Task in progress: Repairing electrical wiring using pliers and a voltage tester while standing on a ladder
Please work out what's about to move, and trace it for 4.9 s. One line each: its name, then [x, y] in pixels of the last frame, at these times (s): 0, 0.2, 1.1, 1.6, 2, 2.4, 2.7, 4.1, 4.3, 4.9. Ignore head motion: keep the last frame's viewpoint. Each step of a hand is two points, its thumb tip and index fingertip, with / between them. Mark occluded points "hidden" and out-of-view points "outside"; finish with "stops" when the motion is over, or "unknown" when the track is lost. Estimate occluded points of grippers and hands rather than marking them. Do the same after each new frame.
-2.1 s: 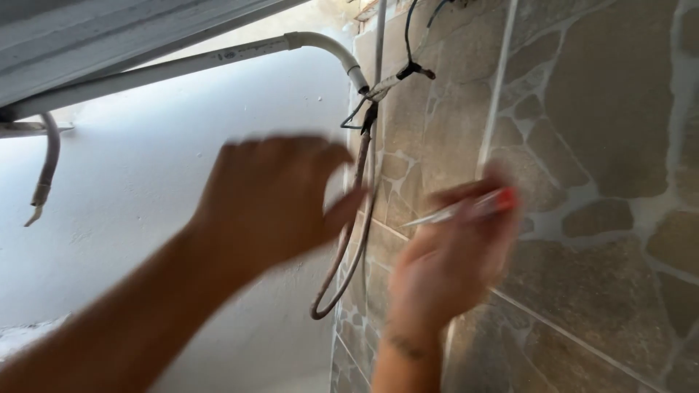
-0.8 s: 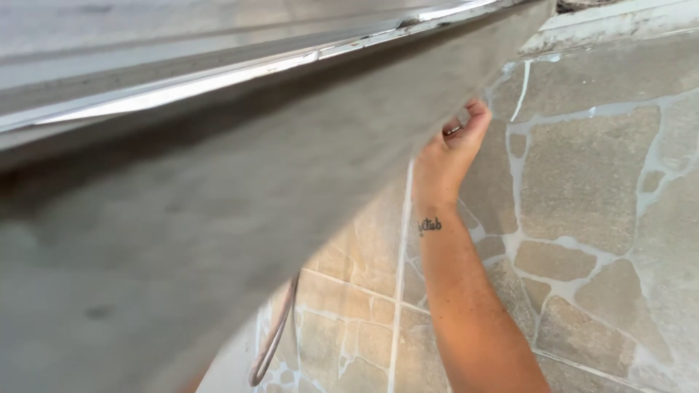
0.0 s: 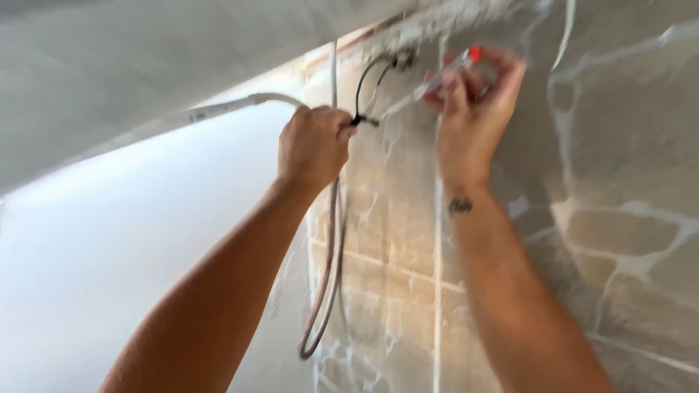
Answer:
clear voltage tester screwdriver with red cap: [434, 82] [426, 84] [395, 130] outside outside hidden hidden hidden hidden hidden
pliers with dark blue and grey handles: hidden hidden hidden outside outside outside hidden [406, 201] stops
bunch of wires with black taped splice: [358, 119] [356, 121] [307, 153] hidden hidden hidden hidden [414, 137] [411, 135] [406, 146]
left hand: [350, 125]/[350, 130] [349, 128]/[347, 128] [294, 161]/[295, 158] [81, 360]/[52, 383] outside outside outside [390, 138]/[397, 134] [388, 135]/[392, 130] [386, 148]/[391, 134]
right hand: [453, 70]/[482, 57] [448, 66]/[477, 58] [426, 118]/[433, 113] outside outside outside outside [389, 252]/[380, 231] [387, 247]/[377, 227] [396, 238]/[395, 232]

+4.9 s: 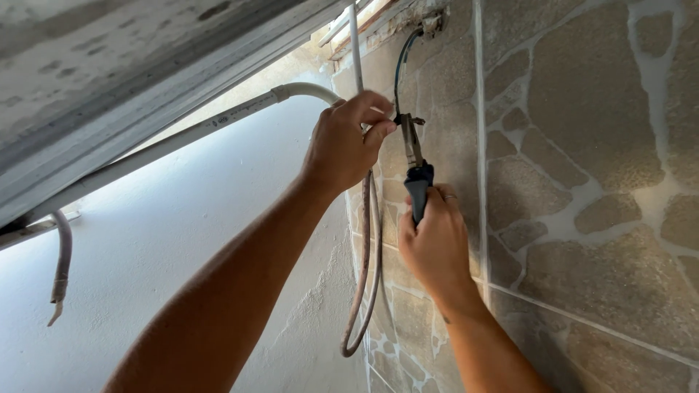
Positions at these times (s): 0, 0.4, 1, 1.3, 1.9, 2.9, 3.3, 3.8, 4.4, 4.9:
pliers with dark blue and grey handles: [418, 175] [413, 182] [413, 179] [410, 195] [408, 197] [409, 207] [397, 189] [404, 166] [408, 163] [400, 170]
bunch of wires with black taped splice: [399, 119] [398, 117] [396, 118] [397, 127] [396, 133] [390, 129] [388, 132] [387, 131] [403, 130] [390, 135]
left hand: [388, 124]/[391, 109] [386, 120]/[395, 112] [384, 125]/[394, 106] [383, 129]/[388, 118] [398, 81]/[383, 96] [404, 65]/[382, 88] [397, 72]/[374, 96] [397, 76]/[377, 108] stops
right hand: [409, 212]/[408, 206] [396, 217]/[390, 198] [394, 211]/[387, 215] [410, 227]/[395, 225] [375, 222]/[377, 233] [380, 224]/[387, 216] [378, 220]/[386, 190] [386, 199]/[395, 165] [371, 180]/[403, 170] [372, 191]/[378, 194]

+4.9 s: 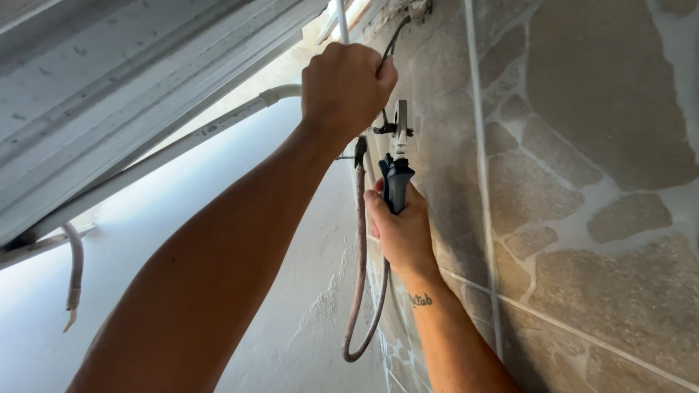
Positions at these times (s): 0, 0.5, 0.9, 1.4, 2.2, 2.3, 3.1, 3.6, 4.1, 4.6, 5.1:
pliers with dark blue and grey handles: [398, 167] [380, 293] [377, 284] [407, 187] [382, 252] [362, 252] [431, 168] [457, 115] [473, 74] [454, 81] [444, 125]
bunch of wires with black taped splice: [386, 128] [371, 113] [388, 114] [367, 115] [367, 111] [370, 113] [377, 103] [368, 89] [373, 93] [372, 96] [372, 104]
left hand: [386, 60]/[366, 94] [369, 46]/[347, 72] [392, 43]/[363, 75] [394, 59]/[355, 73] [399, 57]/[355, 73] [403, 52]/[373, 67] [415, 70]/[373, 73] [406, 37]/[360, 74] [404, 41]/[341, 60] [405, 42]/[345, 60] [405, 43]/[366, 75]
right hand: [369, 193]/[376, 196] [352, 309]/[360, 350] [358, 311]/[337, 312] [387, 217]/[390, 216] [393, 276]/[419, 284] [367, 284]/[397, 288] [410, 198]/[424, 190] [502, 150]/[514, 124] [559, 77]/outside [524, 86]/[515, 30] [499, 166]/[496, 133]

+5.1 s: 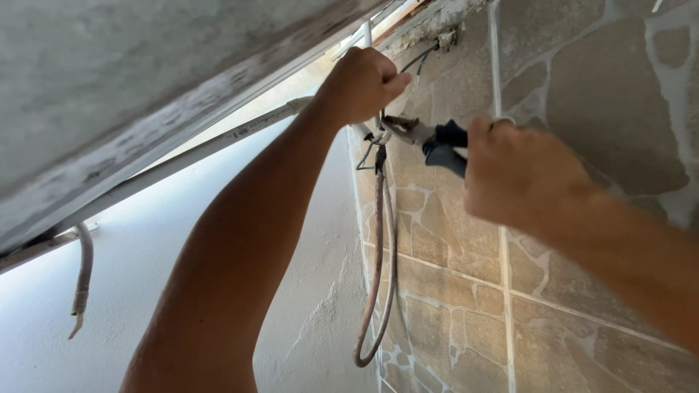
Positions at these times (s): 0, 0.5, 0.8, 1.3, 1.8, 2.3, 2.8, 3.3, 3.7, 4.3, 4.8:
pliers with dark blue and grey handles: [442, 144] [411, 194] [417, 211] [427, 199] [394, 199] [409, 184] [389, 203] [430, 206] [423, 189] [378, 153] [395, 128]
bunch of wires with black taped splice: [382, 123] [386, 133] [397, 147] [396, 141] [390, 133] [387, 131] [416, 131] [420, 132] [366, 128] [337, 127] [348, 105]
left hand: [410, 76]/[377, 99] [418, 75]/[394, 99] [423, 89]/[404, 113] [422, 86]/[386, 110] [420, 90]/[377, 101] [421, 96]/[389, 108] [442, 70]/[407, 108] [413, 135]/[416, 136] [362, 138]/[371, 135] [334, 134]/[339, 133] [348, 115]/[350, 116]
right hand: [486, 179]/[482, 153] [410, 237]/[392, 236] [413, 252]/[411, 235] [415, 220]/[450, 200] [375, 227]/[385, 202] [391, 224]/[367, 206] [371, 240]/[348, 230] [405, 228]/[385, 218] [390, 226]/[384, 222] [364, 174]/[390, 175] [390, 158]/[410, 166]

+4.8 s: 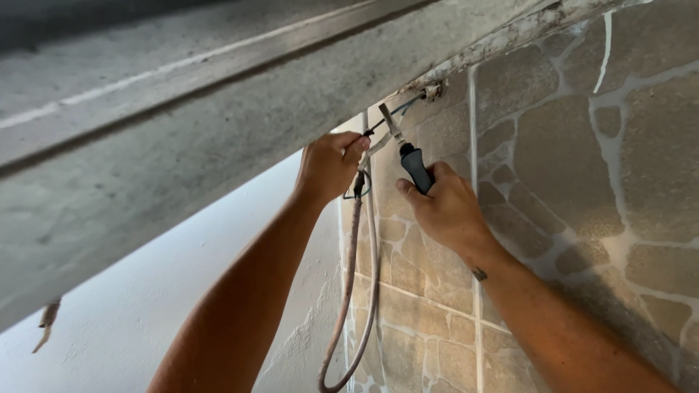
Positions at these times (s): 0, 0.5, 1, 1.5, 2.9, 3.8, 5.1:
pliers with dark blue and grey handles: [410, 156] [416, 166] [422, 190] [426, 195] [489, 176] [449, 222] [421, 222]
bunch of wires with black taped splice: [368, 133] [386, 137] [397, 139] [395, 147] [404, 150] [394, 151] [392, 153]
left hand: [365, 142]/[366, 143] [378, 136]/[377, 137] [390, 144]/[393, 138] [380, 160]/[388, 151] [395, 155]/[393, 153] [386, 184]/[373, 157] [387, 166]/[395, 154]
right hand: [404, 182]/[420, 190] [411, 190]/[426, 193] [406, 206]/[419, 226] [405, 207]/[419, 236] [460, 200]/[466, 226] [430, 235]/[426, 250] [414, 245]/[415, 256]

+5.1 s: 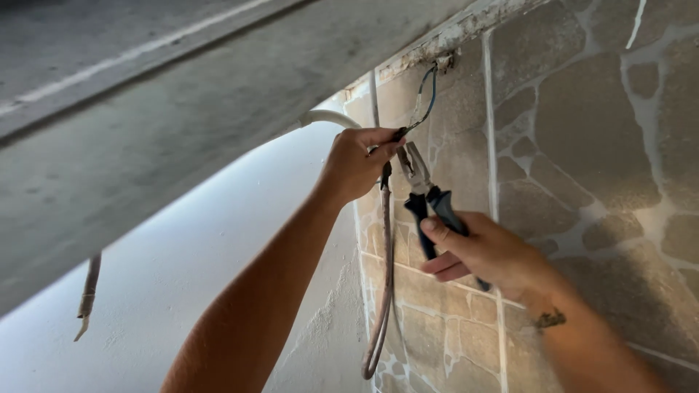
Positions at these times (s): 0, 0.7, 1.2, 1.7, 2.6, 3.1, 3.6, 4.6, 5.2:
pliers with dark blue and grey handles: [428, 200] [463, 197] [459, 200] [445, 203] [397, 192] [398, 219] [421, 286] [410, 192] [407, 197]
bunch of wires with black taped splice: [399, 134] [421, 146] [419, 149] [413, 144] [378, 146] [386, 148] [387, 137] [384, 143] [387, 143]
left hand: [394, 147]/[402, 135] [417, 156]/[419, 142] [413, 159]/[416, 147] [410, 159]/[410, 147] [431, 102]/[409, 103] [400, 89]/[376, 101] [423, 79]/[381, 82] [412, 87]/[390, 110] [415, 87]/[395, 105]
right hand: [421, 222]/[424, 233] [454, 216]/[471, 223] [460, 223]/[479, 247] [430, 225]/[445, 250] [388, 200]/[407, 212] [380, 231]/[381, 242] [401, 294]/[388, 315] [397, 201]/[400, 206] [400, 220]/[399, 216]

